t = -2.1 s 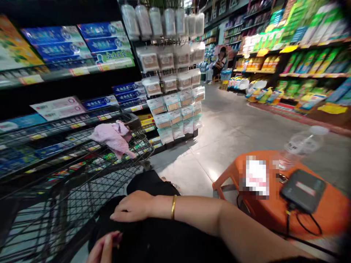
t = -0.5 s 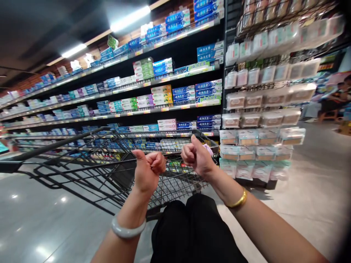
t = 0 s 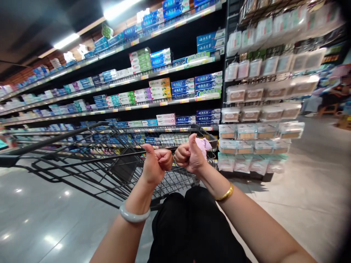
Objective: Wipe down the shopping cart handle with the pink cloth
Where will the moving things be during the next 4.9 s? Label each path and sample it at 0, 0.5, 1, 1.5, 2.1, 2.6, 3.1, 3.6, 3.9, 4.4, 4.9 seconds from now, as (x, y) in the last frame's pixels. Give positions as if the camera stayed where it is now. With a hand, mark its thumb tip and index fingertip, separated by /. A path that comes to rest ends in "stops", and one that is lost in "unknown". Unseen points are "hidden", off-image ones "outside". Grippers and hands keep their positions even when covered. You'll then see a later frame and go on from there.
pink cloth: (203, 146) (201, 150) (198, 154) (170, 144) (183, 149) (179, 149) (170, 150) (161, 155) (171, 150) (159, 162) (166, 159)
left hand: (143, 142)/(159, 163) (142, 140)/(156, 157) (160, 150)/(154, 155) (157, 147)/(152, 157) (156, 146)/(151, 154) stops
right hand: (197, 132)/(190, 155) (203, 123)/(197, 145) (185, 142)/(190, 145) (171, 150)/(169, 144) (178, 153)/(180, 144) (176, 155)/(178, 149) (171, 158)/(169, 152) (164, 162)/(160, 155) (169, 158)/(167, 151) (162, 163)/(158, 159) (171, 160)/(167, 156)

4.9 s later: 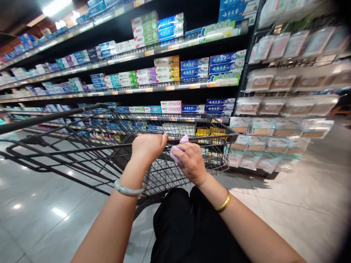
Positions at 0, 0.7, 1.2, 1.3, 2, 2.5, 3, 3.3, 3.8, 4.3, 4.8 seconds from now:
pink cloth: (178, 152) (179, 153) (186, 152) (196, 146) (201, 149) (202, 144) (205, 143) (213, 145) (200, 148) (202, 149) (208, 149)
black wire shopping cart: (122, 153) (119, 153) (119, 152) (120, 152) (130, 152) (135, 149) (143, 144) (145, 144) stops
left hand: (166, 134)/(158, 143) (163, 134)/(154, 144) (162, 134)/(155, 143) (162, 134)/(154, 144) (194, 136)/(187, 143) (188, 137)/(183, 143) (182, 137)/(179, 144) stops
right hand: (181, 153)/(177, 148) (182, 155)/(177, 150) (188, 153)/(186, 147) (193, 149)/(192, 142) (201, 150)/(200, 143) (199, 144)/(202, 138) (203, 146)/(206, 140) (208, 145)/(216, 138) (200, 150)/(205, 142) (200, 151)/(206, 143) (201, 151)/(207, 144)

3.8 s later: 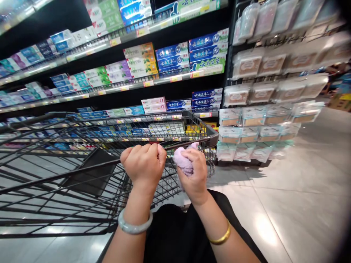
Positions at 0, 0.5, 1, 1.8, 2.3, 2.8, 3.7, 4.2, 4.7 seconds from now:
pink cloth: (184, 159) (187, 160) (194, 159) (195, 157) (211, 150) (218, 149) (216, 151) (207, 152) (203, 153)
black wire shopping cart: (101, 169) (104, 169) (105, 169) (107, 168) (122, 166) (121, 166) (116, 169) (118, 168) (119, 167)
left hand: (159, 147)/(158, 154) (160, 147)/(158, 154) (161, 146)/(159, 154) (160, 147)/(157, 156) (194, 138)/(189, 142) (193, 139)/(185, 148) (188, 140)/(182, 150) stops
right hand: (185, 160)/(189, 151) (184, 162)/(190, 152) (186, 161)/(193, 152) (191, 157)/(197, 149) (205, 149)/(214, 142) (212, 147)/(221, 142) (210, 149)/(218, 143) (203, 151)/(210, 144) (200, 152)/(208, 145)

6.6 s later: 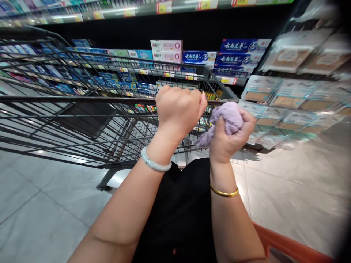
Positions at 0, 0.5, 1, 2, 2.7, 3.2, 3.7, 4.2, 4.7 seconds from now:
pink cloth: (228, 119) (223, 120) (216, 120) (200, 125) (197, 122) (189, 121) (205, 120) (186, 123) (183, 123)
black wire shopping cart: (107, 117) (104, 117) (106, 118) (107, 116) (114, 113) (107, 117) (107, 116) (100, 112) (100, 114)
left hand: (204, 94)/(195, 106) (200, 93)/(193, 107) (200, 93)/(192, 106) (207, 91)/(195, 105) (171, 116)/(175, 119) (148, 92)/(153, 91) (149, 90)/(149, 99) stops
right hand: (216, 119)/(231, 111) (213, 120)/(227, 111) (207, 122)/(220, 113) (198, 123)/(206, 114) (194, 122)/(201, 114) (187, 123)/(192, 114) (195, 121)/(203, 113) (182, 125)/(188, 116) (182, 125)/(187, 116)

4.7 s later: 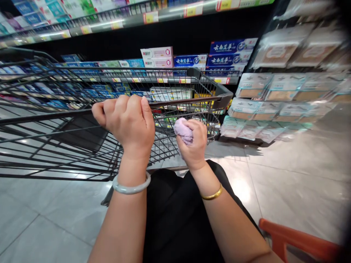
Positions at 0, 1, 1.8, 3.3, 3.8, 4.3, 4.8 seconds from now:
pink cloth: (184, 130) (169, 134) (165, 144) (172, 144) (170, 148) (177, 149) (186, 143)
right hand: (184, 132)/(188, 123) (169, 137)/(169, 127) (168, 145)/(166, 135) (171, 148)/(168, 139) (170, 152)/(166, 145) (180, 150)/(175, 143) (188, 145)/(185, 138)

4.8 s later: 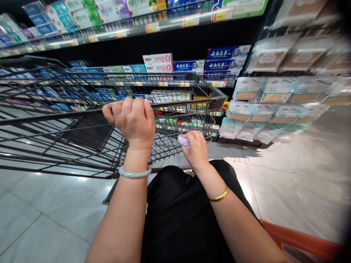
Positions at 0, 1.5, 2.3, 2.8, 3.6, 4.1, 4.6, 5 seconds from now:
pink cloth: (183, 142) (201, 137) (206, 136) (209, 134) (211, 135) (209, 134) (209, 126) (178, 123)
black wire shopping cart: (103, 130) (103, 132) (102, 130) (102, 131) (102, 131) (103, 132) (106, 129) (85, 128)
left hand: (147, 103)/(147, 110) (146, 102)/(147, 109) (146, 103)/(146, 111) (146, 102)/(146, 111) (146, 103)/(147, 110) (149, 103)/(151, 110) (166, 105)/(168, 101) (138, 105)/(137, 116)
right hand: (185, 144)/(182, 138) (201, 138)/(200, 133) (205, 137)/(206, 132) (207, 135)/(208, 129) (210, 135)/(212, 128) (209, 134)/(212, 127) (205, 128)/(209, 121) (179, 127)/(177, 117)

